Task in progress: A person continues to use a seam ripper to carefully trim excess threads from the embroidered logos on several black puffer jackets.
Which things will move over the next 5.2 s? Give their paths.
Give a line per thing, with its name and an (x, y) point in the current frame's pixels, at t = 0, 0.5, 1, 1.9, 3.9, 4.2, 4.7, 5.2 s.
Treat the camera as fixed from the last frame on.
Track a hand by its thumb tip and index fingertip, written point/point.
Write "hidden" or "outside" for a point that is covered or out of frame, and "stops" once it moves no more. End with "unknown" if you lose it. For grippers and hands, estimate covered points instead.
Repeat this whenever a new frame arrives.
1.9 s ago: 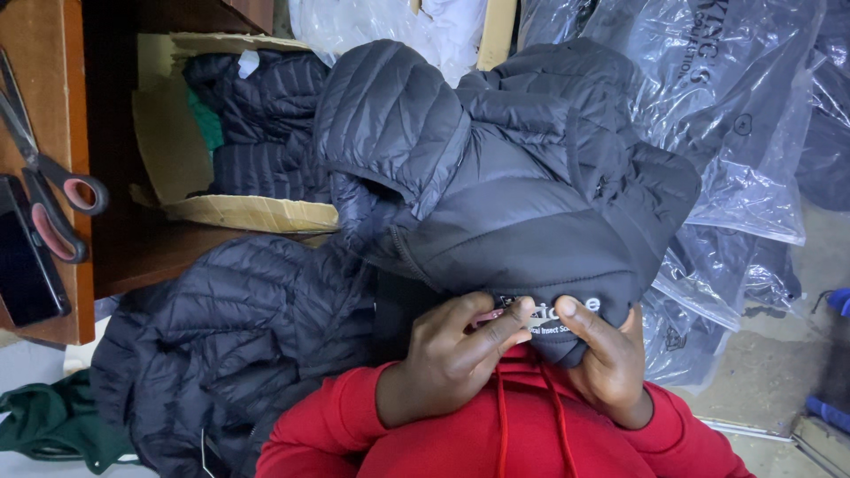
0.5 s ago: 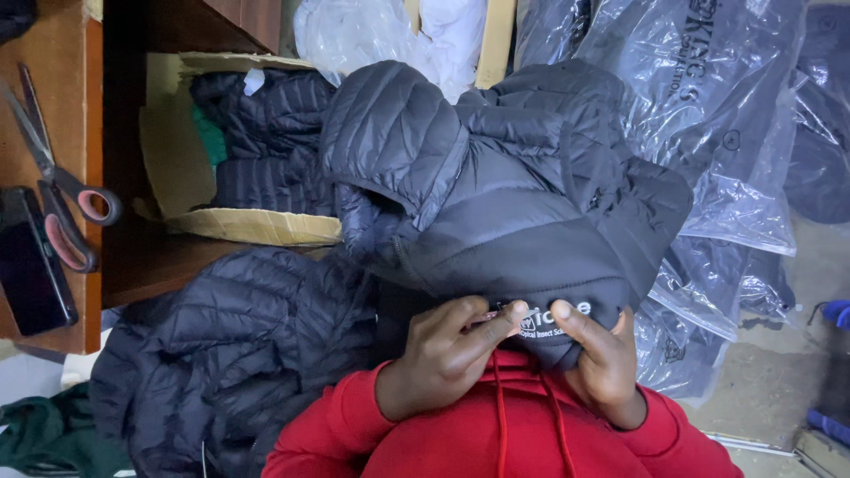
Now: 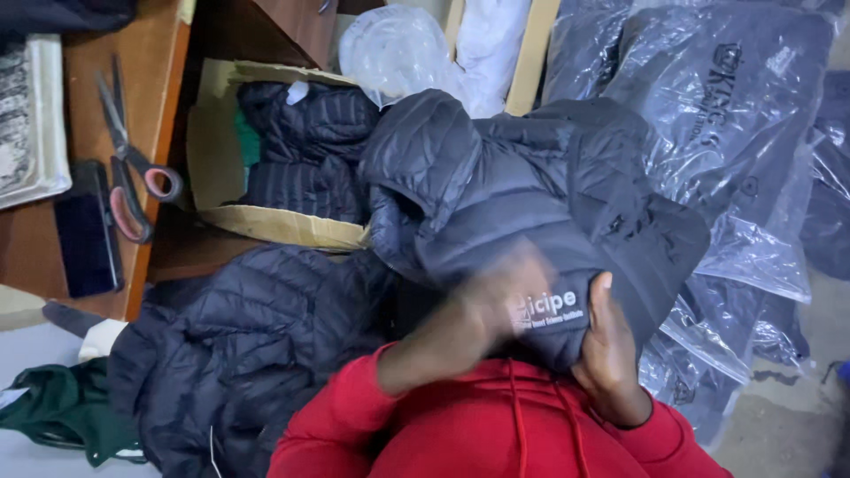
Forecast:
black puffer jacket with white logo: (531, 226) (574, 234) (372, 312) (157, 362) stops
black hooded puffer jacket with mesh lining: (305, 166) (305, 166) (305, 166) (375, 149) (468, 196) (478, 182) (453, 185) (458, 205)
small pink thread snipper (seam ripper): (507, 295) (478, 275) outside (445, 178) (391, 223) (364, 215) (275, 191) (395, 290)
left hand: (487, 326)/(517, 325) (524, 295)/(520, 252) (102, 303)/(80, 337) (464, 191)/(465, 191) (408, 238)/(425, 232) (431, 297)/(438, 251) (272, 200)/(280, 155) (437, 287)/(438, 293)
right hand: (611, 285)/(573, 285) (676, 341)/(747, 257) (425, 424)/(383, 375) (421, 372)/(413, 356) (542, 189)/(538, 183) (570, 260)/(607, 177) (587, 266)/(624, 265) (606, 257)/(584, 252)

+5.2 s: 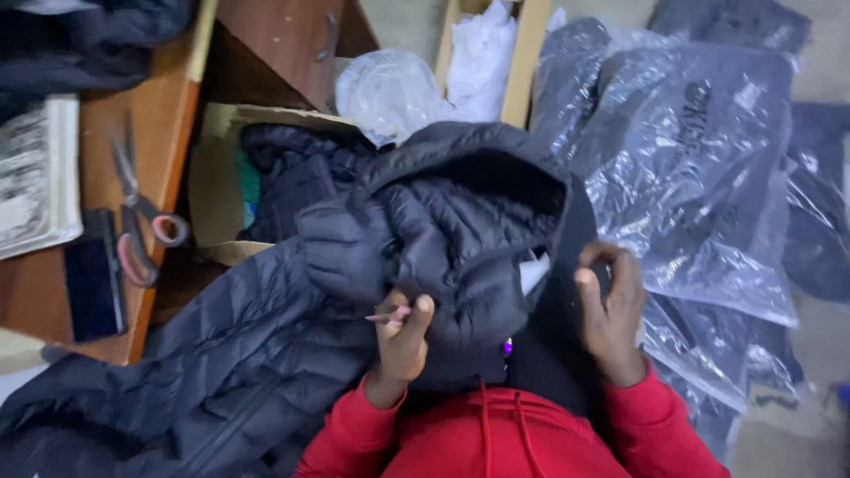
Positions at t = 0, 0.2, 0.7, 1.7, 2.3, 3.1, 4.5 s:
black hooded puffer jacket with mesh lining: (445, 232) (416, 249) (443, 210) (488, 218) (494, 223) (479, 220) (485, 219)
small pink thread snipper (seam ripper): (388, 316) (367, 326) (402, 324) (484, 318) (479, 319) (489, 333) (475, 323)
left hand: (428, 311)/(430, 317) (422, 298)/(425, 299) (536, 224)/(533, 222) (492, 332)/(500, 313) (488, 336)/(501, 320) (500, 332)/(514, 319) (477, 333)/(488, 314)
right hand: (581, 277)/(562, 273) (521, 385)/(483, 328) (509, 381)/(498, 333) (600, 361)/(560, 306) (590, 360)/(561, 315) (532, 342)/(521, 309) (533, 331)/(518, 292)

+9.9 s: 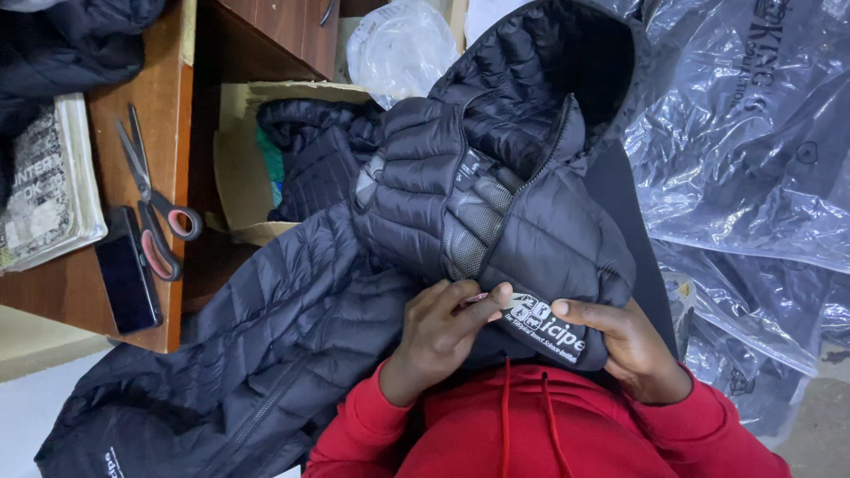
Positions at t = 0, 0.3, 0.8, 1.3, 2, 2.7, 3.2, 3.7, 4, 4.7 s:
small pink thread snipper (seam ripper): (489, 297) (490, 297) (492, 304) (496, 304) (507, 313) (498, 312) (503, 389) (515, 344) (523, 317) (531, 319)
left hand: (497, 319)/(512, 300) (497, 319)/(516, 301) (495, 323)/(513, 305) (497, 321)/(516, 301) (503, 323)/(511, 306) (502, 316)/(509, 297) (530, 407)/(557, 389) (474, 288)/(479, 273) (531, 344)/(528, 292) (532, 333)/(524, 302)
right hand: (547, 310)/(536, 281) (545, 310)/(537, 279) (548, 307)/(540, 278) (549, 304)/(540, 272) (564, 312)/(543, 304) (562, 311)/(544, 288) (566, 301)/(550, 279) (572, 293)/(559, 274) (586, 289)/(566, 284) (587, 294)/(571, 273)

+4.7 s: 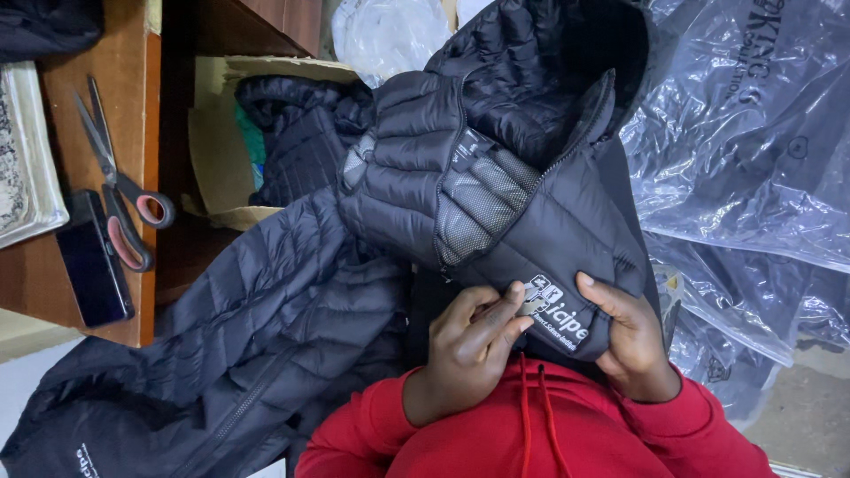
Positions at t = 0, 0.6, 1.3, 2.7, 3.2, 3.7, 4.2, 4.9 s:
small pink thread snipper (seam ripper): (526, 312) (528, 309) (521, 305) (491, 280) (492, 273) (493, 288) (503, 291) (504, 292)
left hand: (526, 326)/(520, 294) (528, 324)/(528, 299) (515, 317)/(519, 299) (509, 306)/(519, 292) (504, 296)/(513, 295) (509, 304)/(523, 294) (516, 304)/(528, 294) (499, 308)/(528, 296)
right hand: (582, 284)/(565, 263) (578, 288)/(557, 270) (578, 291)/(555, 281) (580, 290)/(563, 276) (577, 289)/(559, 276) (556, 291)/(552, 264) (569, 297)/(556, 248) (562, 302)/(550, 247)

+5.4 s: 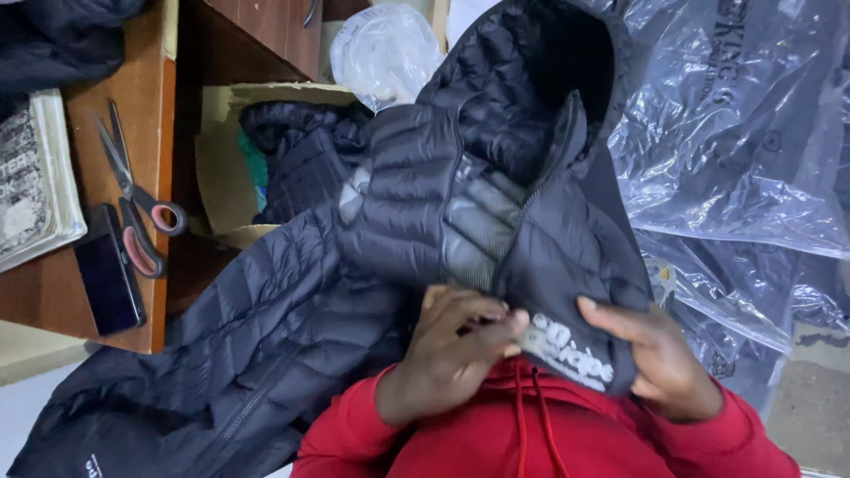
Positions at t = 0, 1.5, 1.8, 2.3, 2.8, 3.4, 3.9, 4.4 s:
black hooded puffer jacket with mesh lining: (494, 197) (488, 233) (494, 216) (495, 208) (494, 204) stops
small pink thread snipper (seam ripper): (486, 320) (498, 331) (505, 313) (507, 307) (535, 330) (540, 326) (545, 326) (536, 326)
left hand: (521, 352)/(527, 332) (515, 347)/(528, 345) (520, 334)/(530, 321) (519, 317)/(530, 307) (535, 344)/(530, 317) (539, 347)/(530, 321) (540, 347)/(534, 325) (534, 347)/(527, 321)
right hand: (575, 316)/(559, 301) (577, 340)/(563, 319) (569, 329)/(560, 304) (568, 314)/(560, 294) (597, 291)/(567, 284) (596, 292)/(576, 277) (602, 295)/(585, 279) (601, 296)/(575, 286)

